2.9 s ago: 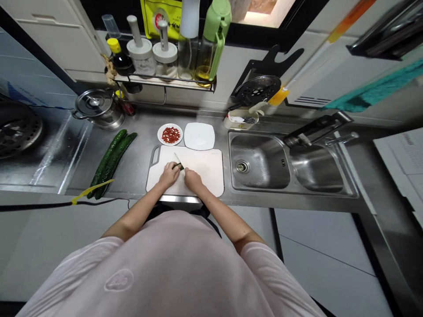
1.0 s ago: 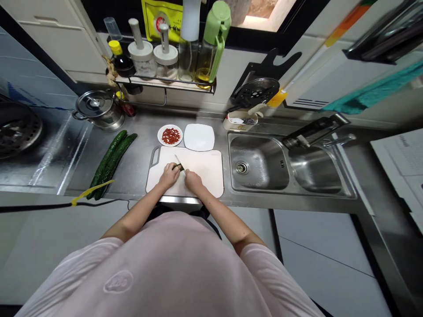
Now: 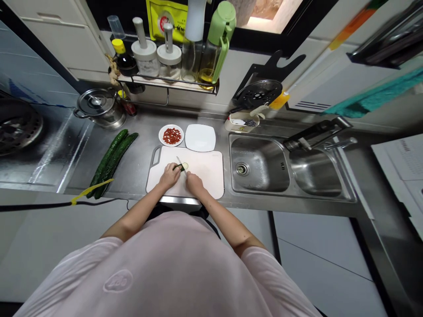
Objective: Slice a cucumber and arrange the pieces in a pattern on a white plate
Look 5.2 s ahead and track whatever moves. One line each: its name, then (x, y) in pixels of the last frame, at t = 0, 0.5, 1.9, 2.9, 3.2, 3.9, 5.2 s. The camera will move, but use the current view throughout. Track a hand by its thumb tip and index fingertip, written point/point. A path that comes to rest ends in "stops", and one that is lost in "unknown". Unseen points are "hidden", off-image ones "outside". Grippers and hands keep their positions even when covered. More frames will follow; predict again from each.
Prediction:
kitchen knife with black handle: (184, 169) (182, 166) (187, 174) (191, 182) (191, 182) (201, 175) (203, 174)
left hand: (180, 172)/(182, 167) (180, 172)/(182, 167) (180, 172)/(182, 167) (180, 172)/(182, 167) (180, 172)/(182, 167) (180, 172)/(181, 167) (186, 161)/(187, 158)
right hand: (190, 179)/(188, 177) (187, 174)/(185, 172) (193, 184)/(191, 183) (197, 193)/(195, 191) (197, 193)/(196, 191) (205, 184)/(205, 181) (206, 184)/(206, 181)

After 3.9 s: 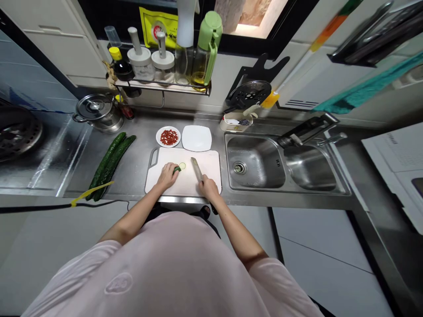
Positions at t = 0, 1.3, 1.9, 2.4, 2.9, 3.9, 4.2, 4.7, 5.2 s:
kitchen knife with black handle: (198, 173) (200, 173) (199, 172) (199, 171) (199, 172) (198, 172) (193, 171) (183, 169) (183, 169)
thin cucumber slice: (182, 166) (184, 161) (165, 152) stops
left hand: (177, 171)/(179, 166) (183, 160)/(184, 158) (162, 152)/(162, 149) (162, 152)/(162, 148) (160, 155)/(160, 151) (177, 171)/(179, 167) stops
right hand: (203, 182)/(203, 180) (204, 182)/(204, 180) (203, 182)/(203, 180) (203, 182)/(203, 180) (203, 182)/(203, 180) (202, 181)/(201, 179) (197, 179)/(197, 178) (188, 177)/(188, 176) (188, 177)/(187, 176)

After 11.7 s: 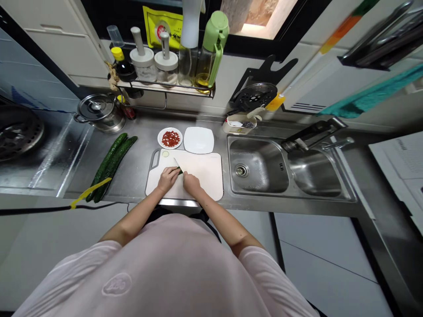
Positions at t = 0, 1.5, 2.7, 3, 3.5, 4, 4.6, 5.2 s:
kitchen knife with black handle: (182, 170) (181, 170) (182, 170) (184, 173) (182, 170) (183, 172) (186, 176) (189, 176)
right hand: (187, 180)/(185, 176) (187, 179)/(185, 176) (188, 181)/(186, 178) (191, 183)/(188, 180) (189, 181)/(186, 177) (190, 183)/(187, 180) (193, 186)/(189, 184) (194, 185)/(193, 182)

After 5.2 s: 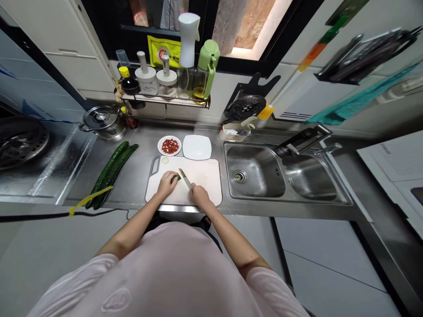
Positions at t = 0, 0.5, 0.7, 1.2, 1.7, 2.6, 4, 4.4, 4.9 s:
thin cucumber slice: hidden (185, 176) (185, 175) (186, 173) (177, 166) (169, 161) stops
left hand: (176, 178)/(179, 175) (173, 175)/(174, 172) (169, 169)/(170, 166) (185, 175)/(185, 170) (175, 166)/(173, 167) (166, 162)/(166, 161) (176, 178)/(179, 176) stops
right hand: (193, 190)/(192, 188) (196, 186)/(194, 184) (198, 183)/(195, 178) (198, 180)/(196, 174) (202, 182)/(199, 176) (205, 185)/(202, 179) (188, 184)/(188, 184) stops

